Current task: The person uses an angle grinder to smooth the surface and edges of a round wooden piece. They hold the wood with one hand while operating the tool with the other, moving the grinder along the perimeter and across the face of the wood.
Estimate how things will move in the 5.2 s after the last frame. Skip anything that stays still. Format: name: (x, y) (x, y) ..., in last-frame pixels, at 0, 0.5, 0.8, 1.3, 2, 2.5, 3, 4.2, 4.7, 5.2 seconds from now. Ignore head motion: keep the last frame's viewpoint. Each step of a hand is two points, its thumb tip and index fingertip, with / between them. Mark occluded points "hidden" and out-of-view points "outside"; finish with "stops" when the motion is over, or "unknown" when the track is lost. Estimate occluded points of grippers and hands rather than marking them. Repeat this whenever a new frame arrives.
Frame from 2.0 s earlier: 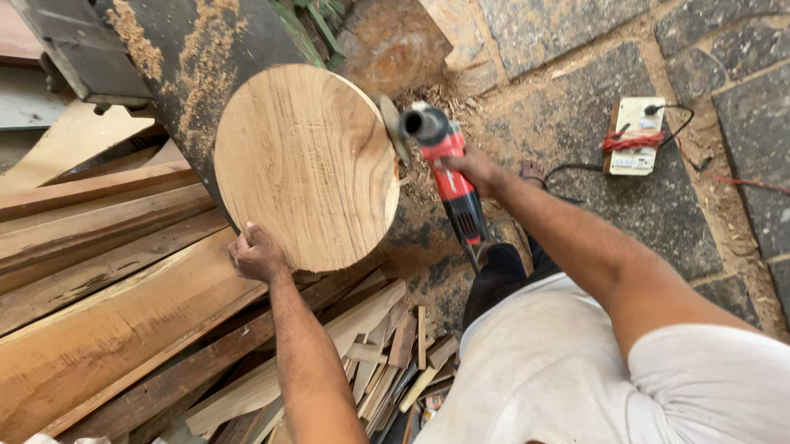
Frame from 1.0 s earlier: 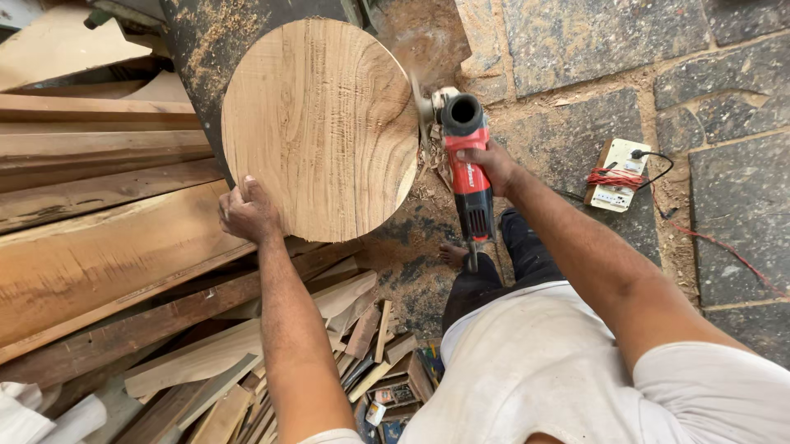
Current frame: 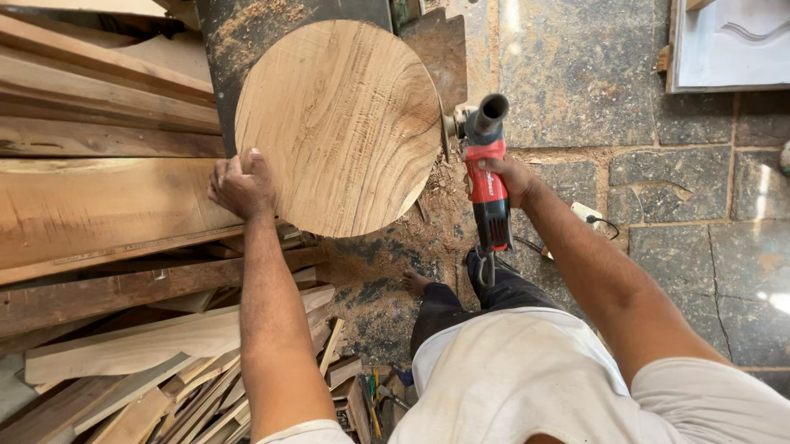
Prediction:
red and black angle grinder: (485, 160) (490, 149) (494, 138) (492, 127) (433, 227) (430, 218) (434, 222) (413, 234) (399, 264) (485, 181)
round wooden board: (338, 128) (339, 129) (343, 133) (339, 135) (315, 123) (321, 119) (323, 121) (309, 108) (313, 113) (338, 131)
left hand: (257, 147)/(247, 155) (257, 143)/(247, 149) (257, 129)/(243, 131) (257, 129)/(243, 138) (239, 131)/(224, 137) (242, 129)/(226, 134) (242, 131)/(227, 141) (234, 132)/(218, 143) (239, 135)/(222, 146) (250, 126)/(242, 129)
right hand: (475, 164)/(462, 157) (480, 152)/(467, 143) (483, 140)/(468, 135) (482, 129)/(465, 123) (427, 225)/(425, 210) (424, 212)/(425, 197) (426, 218)/(430, 200) (402, 235)/(407, 218) (390, 261)/(394, 247) (477, 186)/(466, 168)

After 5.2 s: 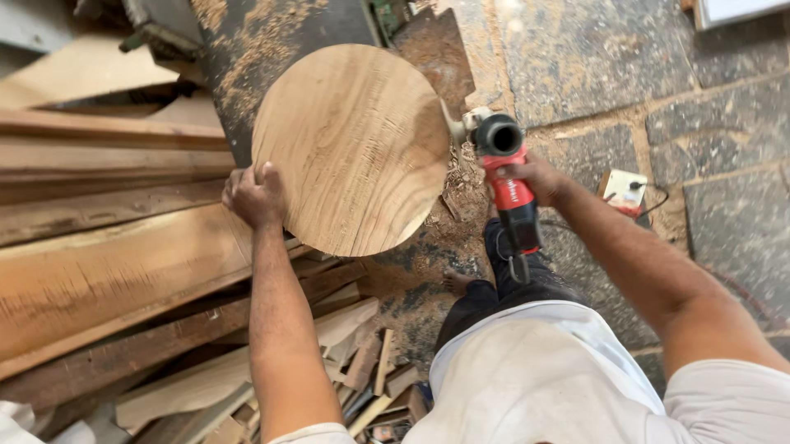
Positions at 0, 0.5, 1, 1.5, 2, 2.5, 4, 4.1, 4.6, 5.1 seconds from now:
red and black angle grinder: (505, 170) (528, 124) (628, 65) (449, 130) (356, 134) (354, 71) (309, 201) (329, 199) outside outside
round wooden board: (351, 149) (358, 145) (350, 132) (317, 142) stops
left hand: (266, 163)/(261, 167) (272, 134)/(249, 130) (385, 221)/(395, 212) (399, 228)/(355, 209) (311, 153)/(311, 161) (301, 96)/(307, 104) (292, 241)/(302, 246) (308, 237)/(315, 245) (445, 80)/(390, 58) (391, 110)/(369, 109)
right hand: (497, 177)/(483, 161) (514, 125)/(501, 122) (618, 70)/(614, 49) (455, 163)/(459, 125) (362, 168)/(367, 139) (363, 103)/(371, 70) (328, 214)/(315, 181) (350, 215)/(337, 185) (494, 11)/outside (547, 12)/outside

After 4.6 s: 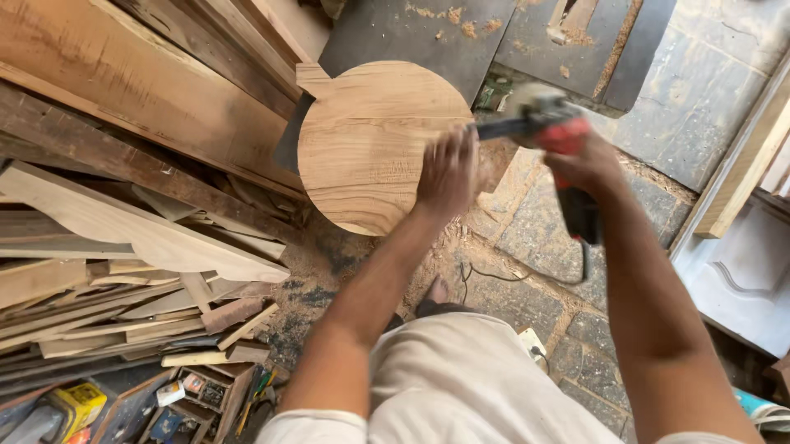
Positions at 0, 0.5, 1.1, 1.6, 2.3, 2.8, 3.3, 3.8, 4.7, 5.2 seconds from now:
red and black angle grinder: (564, 142) (599, 175) (391, 191) (477, 158) (546, 254) (553, 313) (598, 322) (617, 324) (653, 279) (619, 290)
round wooden board: (386, 147) (386, 147) (386, 147) (386, 147) (386, 147) (386, 147) (397, 132) (399, 63) (343, 165) (343, 145)
left hand: (485, 174)/(466, 129) (438, 159)/(425, 145) (346, 189)/(339, 192) (432, 136)/(428, 143) (466, 331)/(492, 278) (467, 348)/(507, 325) (346, 194)/(370, 174) (325, 20)/outside (316, 217)/(308, 218) (339, 183)/(340, 192)
right hand: (548, 163)/(560, 152) (575, 194)/(594, 189) (381, 219)/(406, 188) (460, 184)/(480, 167) (527, 250)/(544, 244) (542, 302)/(553, 300) (595, 310)/(595, 307) (615, 312)/(615, 308) (647, 262)/(647, 252) (609, 281)/(611, 269)

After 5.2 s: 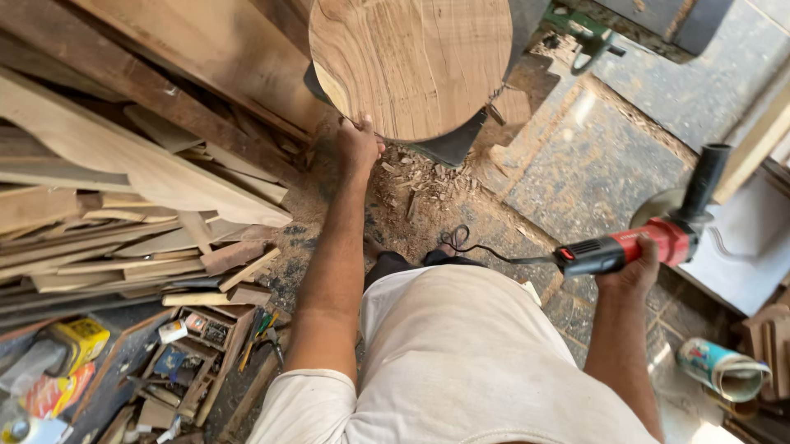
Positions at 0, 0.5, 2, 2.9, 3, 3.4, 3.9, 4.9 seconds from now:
red and black angle grinder: (652, 242) (627, 210) (609, 301) (607, 323) (605, 320) (614, 269) (566, 207) (409, 132)
round wooden board: (410, 49) (441, 43) stops
left hand: (367, 114)/(365, 125) (505, 263)/(527, 213) (365, 91)/(358, 69) (426, 245)/(431, 222) (427, 240)/(432, 220) (509, 300)/(548, 254) (469, 270)/(498, 218) (398, 173)/(411, 159)
right hand: (645, 232)/(644, 222) (613, 209)/(616, 195) (591, 293)/(606, 292) (605, 312)/(610, 307) (600, 308)/(613, 307) (603, 271)/(603, 252) (555, 208)/(564, 197) (389, 131)/(399, 140)

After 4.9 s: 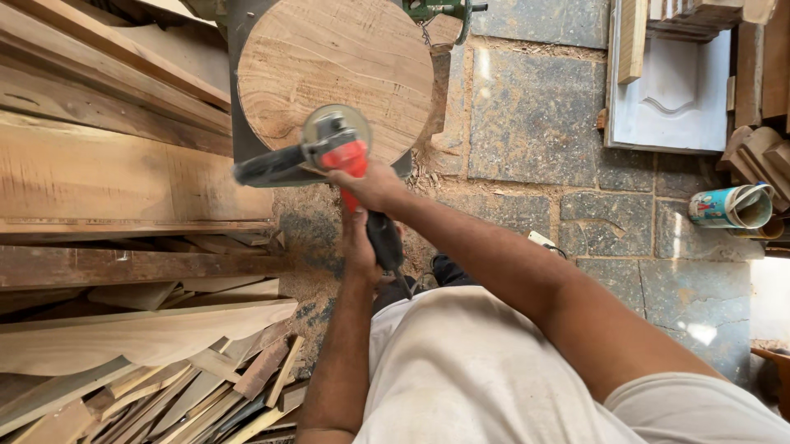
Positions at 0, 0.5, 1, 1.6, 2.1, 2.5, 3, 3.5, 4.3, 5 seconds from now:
red and black angle grinder: (348, 166) (426, 101) (277, 116) (331, 17) (297, 36) (275, 85) (391, 44) (339, 142) (426, 127) (295, 90)
left hand: (359, 206)/(364, 187) (435, 134)/(426, 121) (305, 136)/(321, 137) (351, 45)/(350, 40) (326, 57)/(325, 57) (316, 103)/(305, 101) (425, 73)/(412, 73) (283, 160)/(283, 171) (384, 164)/(374, 168) (267, 130)/(269, 138)
right hand: (330, 176)/(344, 178) (408, 103)/(419, 118) (268, 134)/(300, 135) (316, 21)/(325, 16) (275, 40)/(297, 48) (266, 101)/(278, 99) (383, 53)/(404, 59) (336, 160)/(350, 151) (430, 150)/(429, 128) (300, 110)/(294, 86)

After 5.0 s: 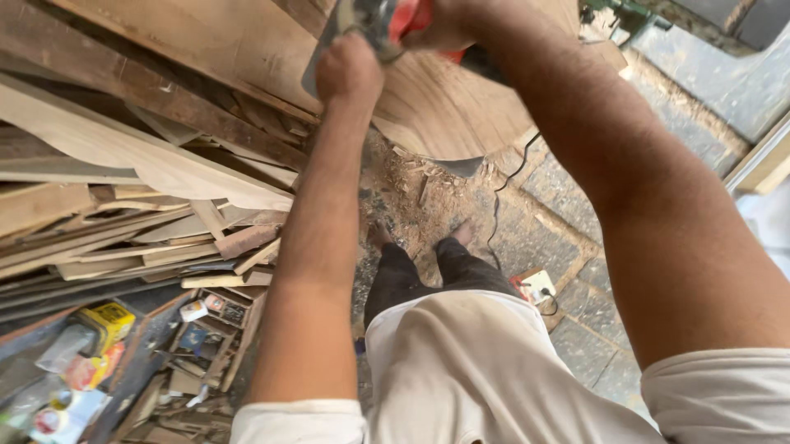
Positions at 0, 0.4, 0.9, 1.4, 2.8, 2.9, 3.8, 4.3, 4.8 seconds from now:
red and black angle grinder: (413, 17) (467, 104) (484, 103) (522, 49) (425, 4) (418, 22) (483, 125) (441, 84) (505, 233)
left hand: (362, 43)/(359, 53) (426, 135)/(409, 143) (428, 122)/(413, 120) (458, 42)/(452, 46) outside (356, 2)/(356, 12) (426, 103)/(417, 104) (384, 56)/(373, 69) (465, 186)/(454, 182)
right hand: (406, 46)/(415, 13) (473, 139)/(478, 113) (481, 139)/(506, 122) (496, 75)/(528, 62) (400, 16)/(423, 2) (398, 37)/(420, 21) (452, 148)/(481, 132) (410, 97)/(446, 77) (474, 237)/(501, 230)

